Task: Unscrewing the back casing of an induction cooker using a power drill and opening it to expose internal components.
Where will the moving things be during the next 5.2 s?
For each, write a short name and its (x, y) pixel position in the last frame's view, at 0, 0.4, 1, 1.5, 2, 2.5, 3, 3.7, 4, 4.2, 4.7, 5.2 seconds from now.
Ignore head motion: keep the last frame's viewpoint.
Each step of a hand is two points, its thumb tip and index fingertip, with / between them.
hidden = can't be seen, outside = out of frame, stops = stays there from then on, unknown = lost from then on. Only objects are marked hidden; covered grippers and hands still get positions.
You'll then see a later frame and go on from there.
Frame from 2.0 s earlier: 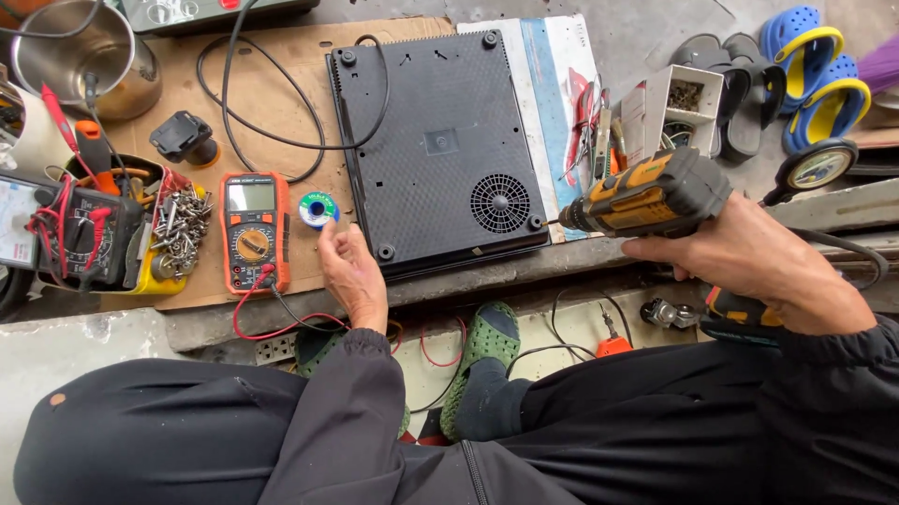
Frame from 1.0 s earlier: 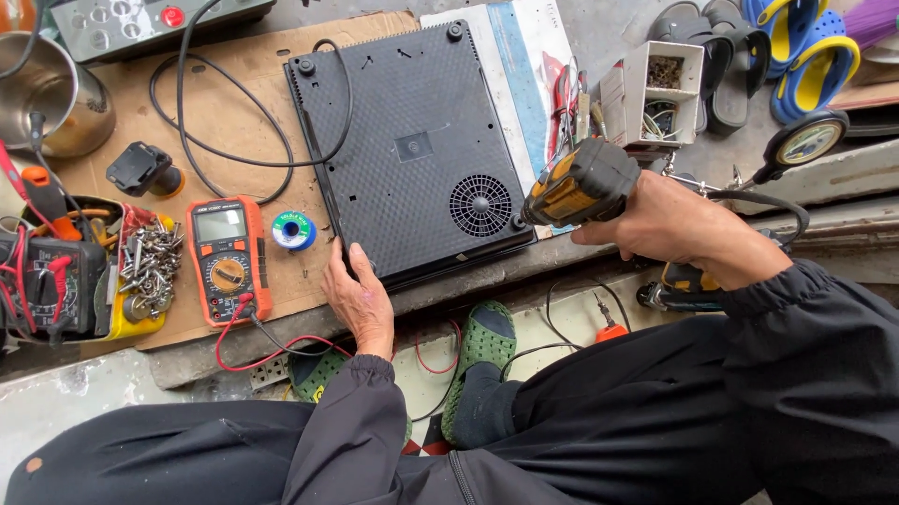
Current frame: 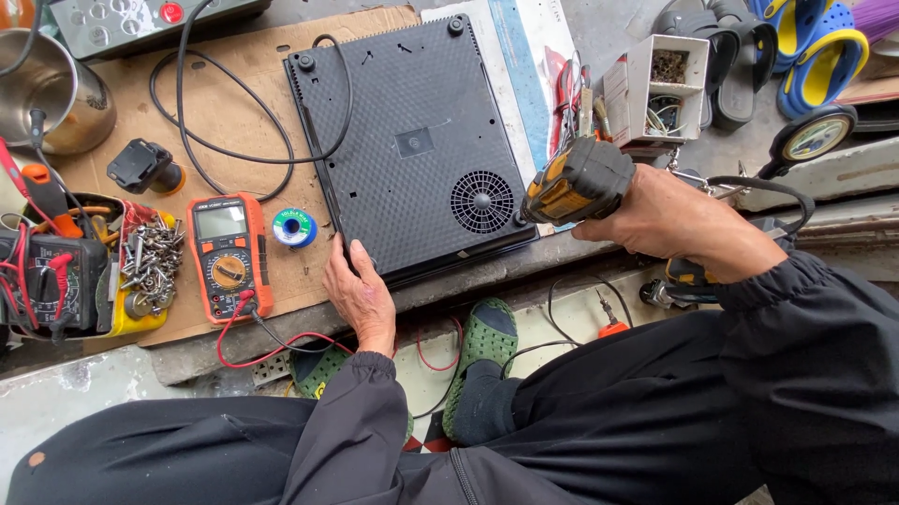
yellow and black cordless drill: (583, 188) (586, 187) (592, 188) (632, 198) (604, 189) (587, 191) (585, 189) (615, 192) (645, 200) (653, 190) (613, 59) (601, 17)
left hand: (356, 246)/(338, 234) (356, 245)/(338, 233) (356, 245)/(338, 233) (354, 247)/(337, 235) (354, 247)/(338, 235) (354, 245)/(338, 233) (354, 245)/(338, 233) (354, 247)/(338, 235) (355, 247)/(339, 236) (356, 247)/(337, 236) (383, 246)/(339, 236) (395, 255)/(354, 242)
right hand: (570, 227)/(569, 191) (567, 231)/(567, 192) (571, 236)/(579, 195) (609, 250)/(604, 210) (585, 241)/(583, 209) (561, 238)/(572, 211) (561, 233)/(574, 207) (592, 246)/(587, 198) (611, 256)/(607, 215) (619, 249)/(616, 215) (567, 101)/(590, 87) (552, 68)/(562, 55)

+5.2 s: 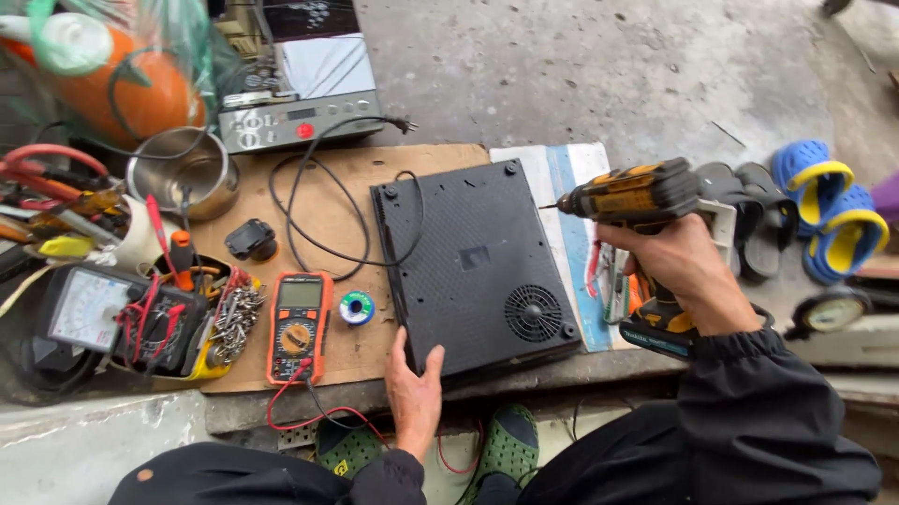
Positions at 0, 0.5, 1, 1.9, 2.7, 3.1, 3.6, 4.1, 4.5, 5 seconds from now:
yellow and black cordless drill: (639, 201) (421, 157) (397, 154) (390, 152) (376, 150) (368, 150) (374, 147) (373, 147) (374, 149) (381, 141)
right hand: (597, 231)/(606, 219) (398, 197)/(405, 186) (377, 193)/(387, 188) (402, 193)/(389, 179) (385, 192)/(382, 187) (379, 190)/(374, 183) (381, 190)/(378, 184) (380, 190)/(379, 185) (382, 191)/(383, 186) (377, 188)/(377, 177)

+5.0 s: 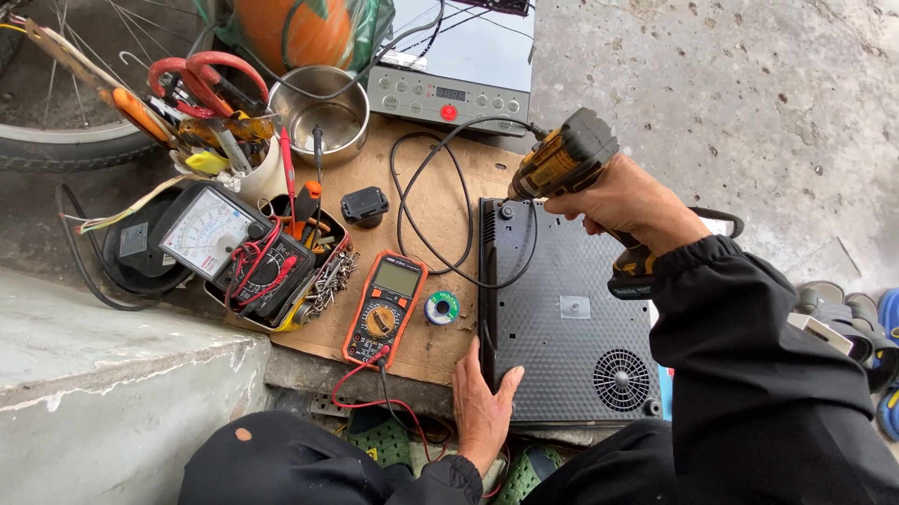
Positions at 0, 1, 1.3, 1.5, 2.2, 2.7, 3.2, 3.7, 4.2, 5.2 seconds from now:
yellow and black cordless drill: (570, 161) (765, 189) (758, 193) (745, 182) (733, 173) (732, 172) (735, 172) (736, 173) (783, 175) outside
left hand: (516, 368)/(475, 339) (595, 351)/(590, 302) (615, 335)/(601, 255) (607, 338)/(597, 255) (611, 337)/(595, 255) (610, 337)/(595, 255) (608, 338)/(594, 255) (607, 336)/(594, 255) (608, 335)/(593, 254) (607, 341)/(590, 269)
right hand: (547, 208)/(545, 194) (724, 219)/(720, 215) (713, 221)/(721, 211) (699, 208)/(709, 197) (692, 211)/(699, 205) (696, 209)/(702, 202) (695, 209)/(702, 204) (700, 210)/(705, 205) (736, 207)/(741, 198) outside

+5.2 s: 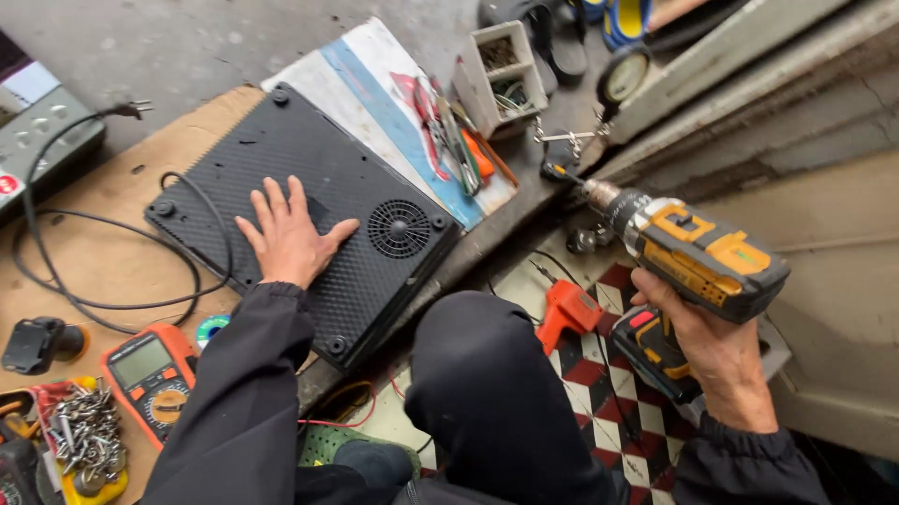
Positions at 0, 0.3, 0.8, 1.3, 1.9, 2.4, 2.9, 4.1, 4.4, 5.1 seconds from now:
yellow and black cordless drill: (691, 267) (666, 365) (663, 439) (632, 417) (603, 397) hidden hidden hidden hidden hidden
black induction cooker: (309, 217) (309, 217) (309, 217) (309, 217) (309, 217) (311, 221) (311, 222) (349, 125) (357, 59) (337, 71)
left hand: (355, 219)/(290, 180) (369, 250)/(309, 207) (369, 255)/(310, 212) (370, 257)/(311, 217) (417, 276)/(382, 231) (285, 280)/(240, 271) (258, 290)/(262, 303) (281, 216)/(305, 213) (319, 153)/(352, 147) (360, 149)/(369, 139)
right hand: (638, 275)/(652, 252) (627, 363)/(637, 340) (632, 432)/(623, 423) (607, 415)/(598, 413) (636, 352)/(638, 341) (404, 150)/(403, 126) (349, 159)/(377, 167) (365, 75)/(386, 74) (299, 8)/outside (270, 76)/(292, 3)

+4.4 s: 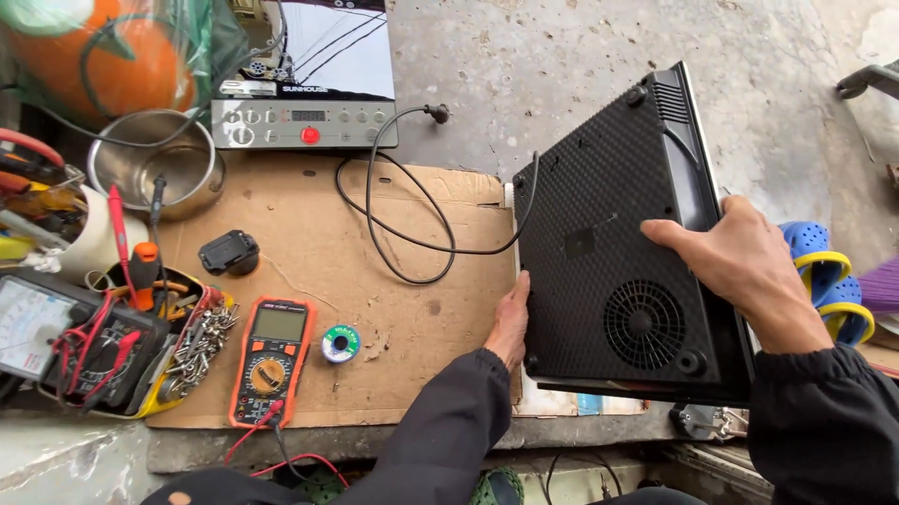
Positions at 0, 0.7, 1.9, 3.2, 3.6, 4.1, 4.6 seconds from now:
black induction cooker: (618, 245) (587, 234) (578, 236) (581, 207) (579, 232) (577, 251) (577, 240)
blue solder spool with green label: (340, 342) (340, 342) (340, 342) (340, 342) (340, 342) (340, 342) (361, 330)
left hand: (524, 274)/(542, 280) (545, 285)/(552, 279) (424, 266)/(421, 255) (475, 146)/(476, 148) (340, 254)/(343, 234) (337, 269)/(334, 276) (357, 341)/(350, 316)
right hand: (646, 223)/(710, 236) (572, 234)/(628, 203) (558, 236)/(618, 191) (557, 235)/(624, 190) (565, 225)/(619, 203) (563, 223)/(616, 196) (556, 230)/(616, 175)

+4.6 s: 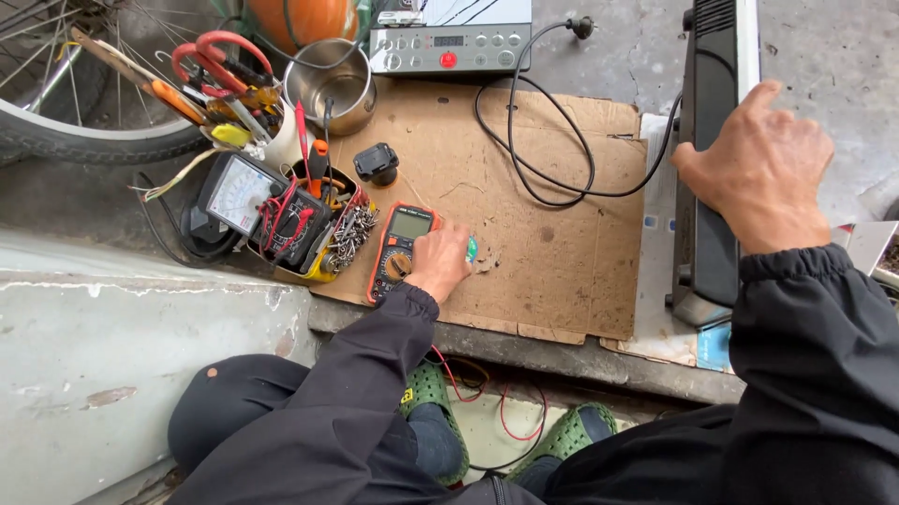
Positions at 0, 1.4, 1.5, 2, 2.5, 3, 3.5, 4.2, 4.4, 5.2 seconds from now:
black induction cooker: (714, 161) (716, 180) (715, 181) (717, 161) (716, 156) (717, 145) (714, 144) (716, 139) (727, 149) (679, 145)
blue solder spool with green label: (469, 250) (439, 163) stops
left hand: (465, 260)/(460, 236) (455, 282)/(450, 289) (445, 280)/(446, 285) (433, 264)/(434, 259) (460, 260)/(459, 256) (585, 214)/(590, 205) (579, 207)/(588, 207) (596, 184)/(595, 181) (613, 316)/(602, 311) (767, 299)/(766, 300)
right hand: (688, 146)/(779, 80) (693, 139)/(789, 86) (694, 139)/(793, 73) (689, 156)/(780, 93) (693, 151)/(777, 96) (692, 151)/(776, 92) (688, 148)/(771, 91) (685, 149)/(771, 91) (696, 144)/(788, 79) (626, 128)/(664, 86)

